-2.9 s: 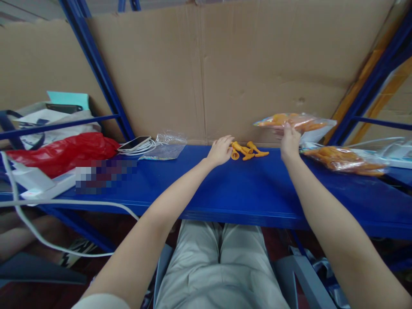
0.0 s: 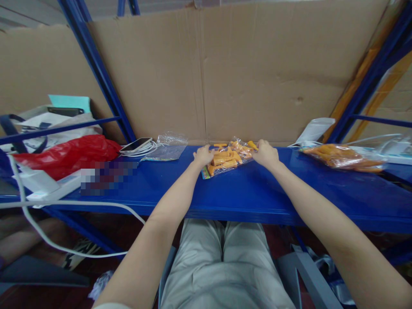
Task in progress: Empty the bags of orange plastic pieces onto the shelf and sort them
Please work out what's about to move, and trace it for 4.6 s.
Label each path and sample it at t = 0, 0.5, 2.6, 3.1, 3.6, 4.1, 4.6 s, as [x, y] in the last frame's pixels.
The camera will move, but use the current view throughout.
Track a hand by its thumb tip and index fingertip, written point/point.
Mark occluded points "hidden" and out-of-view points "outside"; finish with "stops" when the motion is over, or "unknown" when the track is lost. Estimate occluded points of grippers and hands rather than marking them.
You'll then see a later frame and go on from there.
clear plastic bag with colorful header: [227, 159] [231, 159] [227, 134] [228, 132] [232, 129] [236, 120] [232, 149]
left hand: [214, 149]/[211, 148] [217, 155]/[212, 160] unknown
right hand: [253, 150]/[254, 147] [222, 178]/[217, 165] [241, 118]/[241, 119] [243, 113]/[247, 117] [245, 110]/[243, 112] [250, 134]/[251, 129] [251, 133]/[249, 140]

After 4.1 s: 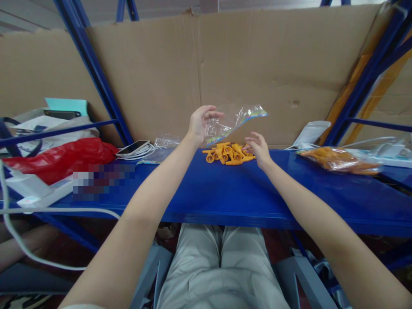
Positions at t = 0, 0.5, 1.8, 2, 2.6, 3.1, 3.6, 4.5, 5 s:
clear plastic bag with colorful header: [232, 123] [228, 151] [232, 149] [239, 144] [239, 144] [233, 150] [232, 153] [228, 159] [226, 160]
left hand: [209, 103]/[215, 107] [221, 143]/[221, 141] [215, 141]/[210, 151] [218, 144]/[215, 155] [218, 143]/[215, 150] [217, 143]/[214, 151] [217, 146]/[211, 151] [208, 142]/[205, 149] [203, 143]/[200, 149]
right hand: [246, 136]/[248, 131] [248, 136]/[246, 143] [249, 137]/[248, 142] [257, 134]/[255, 138] [257, 131]/[255, 136] [247, 138]/[248, 142] [244, 140]/[247, 144] [239, 144]/[244, 149] [235, 146]/[241, 151]

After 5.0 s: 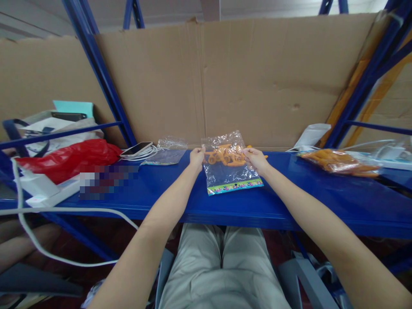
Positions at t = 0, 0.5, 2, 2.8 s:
clear plastic bag with colorful header: [229, 162] [234, 152] [242, 143] [167, 134]
left hand: [206, 145]/[203, 150] [217, 145]/[213, 154] [233, 163]/[251, 153] [164, 152]/[177, 143]
right hand: [237, 148]/[243, 153] [248, 142]/[252, 146] [259, 138]/[259, 142] [251, 141]/[250, 141]

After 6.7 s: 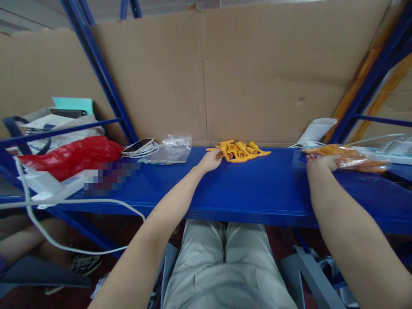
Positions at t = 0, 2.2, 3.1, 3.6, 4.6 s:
clear plastic bag with colorful header: [339, 156] hidden [249, 142] [227, 157] [220, 161]
left hand: [219, 159]/[223, 153] [219, 155]/[220, 143] [225, 154]/[227, 152] unknown

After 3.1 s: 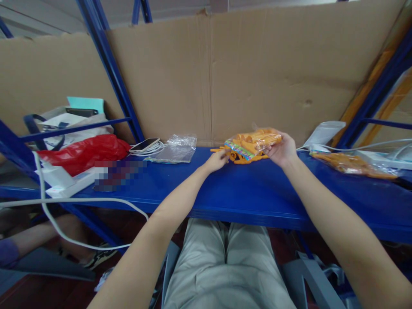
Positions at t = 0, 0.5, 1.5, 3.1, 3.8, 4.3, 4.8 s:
clear plastic bag with colorful header: [254, 143] [231, 158] [224, 162] [231, 160] [234, 165] [241, 157] [232, 151]
right hand: [274, 131]/[270, 133] [246, 150]/[245, 153] [233, 171]/[229, 152] [257, 153]/[255, 149] [260, 153]/[258, 148] [262, 141]/[256, 142] [243, 150]/[241, 149]

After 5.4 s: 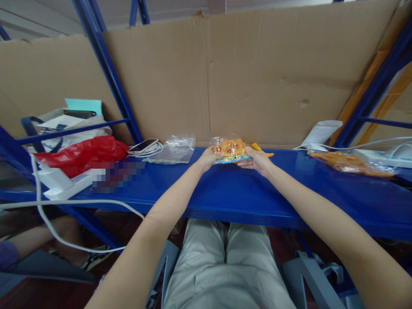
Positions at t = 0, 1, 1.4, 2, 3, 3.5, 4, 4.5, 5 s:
clear plastic bag with colorful header: [229, 151] [234, 148] [236, 141] [233, 130] [237, 150] [240, 135] [238, 140] [239, 130] [233, 136]
left hand: [229, 154]/[227, 148] [221, 148]/[225, 139] [224, 143]/[228, 137] [223, 122]/[225, 114] [229, 146]/[232, 144] [232, 139]/[238, 136] [224, 128]/[230, 135] [225, 126]/[228, 118] [218, 130]/[223, 128]
right hand: [245, 148]/[241, 151] [249, 144]/[244, 146] [249, 135]/[245, 135] [244, 113]/[245, 117] [251, 137]/[251, 140] [250, 131]/[257, 139] [250, 129]/[249, 130] [253, 123]/[250, 125] [250, 131]/[247, 130]

